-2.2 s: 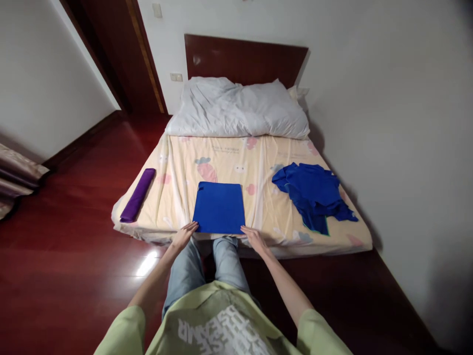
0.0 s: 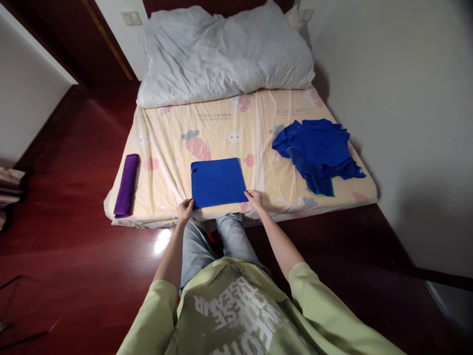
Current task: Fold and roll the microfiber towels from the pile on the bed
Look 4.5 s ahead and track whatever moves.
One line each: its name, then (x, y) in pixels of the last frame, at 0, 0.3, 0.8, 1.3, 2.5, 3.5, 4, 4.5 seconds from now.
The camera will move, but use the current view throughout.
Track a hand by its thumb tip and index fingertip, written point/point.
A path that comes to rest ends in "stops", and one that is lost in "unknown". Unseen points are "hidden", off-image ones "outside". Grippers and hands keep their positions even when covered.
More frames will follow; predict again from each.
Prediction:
right hand: (243, 190)/(245, 195) (243, 190)/(245, 195) (244, 192)/(245, 195) (243, 192)/(245, 194) (248, 200)/(241, 192) (248, 193)/(246, 195) stops

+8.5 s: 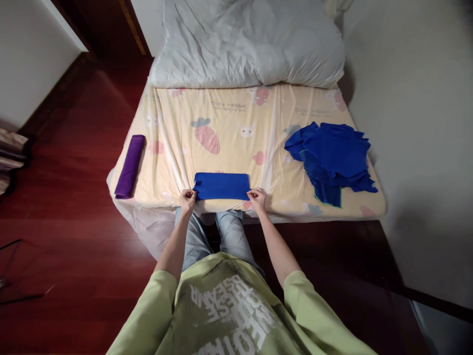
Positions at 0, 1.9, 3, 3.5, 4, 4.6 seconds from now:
small blue microfiber towel: (222, 186) (221, 180) (208, 178) (129, 164) (102, 154) (115, 143)
left hand: (196, 191)/(194, 192) (195, 179)/(194, 181) (196, 182)/(203, 180) (150, 195)/(157, 189) (136, 196)/(141, 187) (142, 197)/(141, 185)
right hand: (248, 191)/(248, 194) (246, 182)/(247, 186) (247, 184)/(243, 182) (181, 143)/(178, 143) (143, 145)/(142, 148) (182, 165)/(175, 156)

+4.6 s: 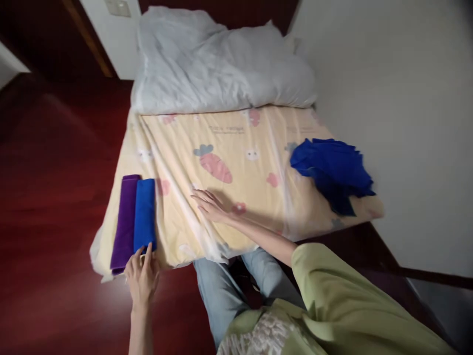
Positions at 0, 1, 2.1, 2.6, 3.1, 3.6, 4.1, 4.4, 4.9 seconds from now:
small blue microfiber towel: (145, 214) (131, 214) stops
long blue microfiber towel: hidden (359, 182) (386, 272) (349, 312) outside outside (288, 266) (298, 250) (333, 254)
left hand: (155, 260)/(152, 244) (238, 325)/(237, 308) (377, 292)/(353, 269) (384, 337)/(355, 306) unknown
right hand: (202, 205)/(192, 196) (368, 181)/(366, 170) outside/(448, 237) (446, 340)/(399, 312) outside (333, 266)/(336, 259) (417, 251)/(393, 232) (449, 215)/(424, 203) outside

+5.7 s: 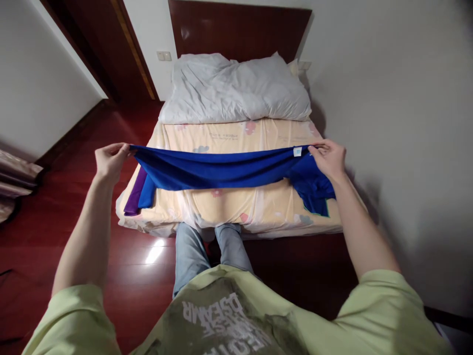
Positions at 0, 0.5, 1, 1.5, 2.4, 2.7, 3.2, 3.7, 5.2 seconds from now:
long blue microfiber towel: (220, 170) (223, 186) (222, 198) (221, 203) (218, 191) stops
left hand: (133, 142)/(130, 146) (162, 201)/(161, 203) (167, 187)/(167, 189) (177, 176)/(175, 177) (183, 196)/(181, 187) (173, 213)/(173, 205) (172, 212)/(171, 206) (182, 212)/(173, 205) (181, 198)/(176, 190)
right hand: (306, 147)/(309, 146) (284, 203)/(282, 202) (277, 188)/(275, 186) (268, 179)/(268, 177) (272, 190)/(275, 188) (276, 203)/(278, 205) (273, 205)/(275, 198) (262, 207)/(267, 200) (268, 197)/(272, 188)

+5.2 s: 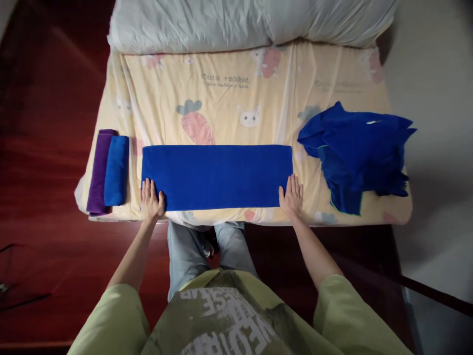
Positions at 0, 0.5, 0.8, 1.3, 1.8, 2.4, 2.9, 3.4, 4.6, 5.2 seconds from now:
left hand: (162, 193)/(153, 180) (177, 233)/(175, 221) (197, 256)/(202, 250) (189, 259)/(195, 254) (189, 259)/(196, 254) (192, 257)/(198, 253) (192, 239)/(197, 234) (218, 150)/(217, 152) (224, 149)/(220, 151) (226, 133)/(217, 142)
right hand: (282, 188)/(290, 175) (254, 234)/(256, 223) (233, 236)/(233, 226) (224, 219)/(223, 217) (226, 204)/(222, 206) (222, 203)/(219, 198) (221, 203)/(219, 199) (221, 204)/(217, 198) (221, 204)/(218, 199) (232, 210)/(225, 207)

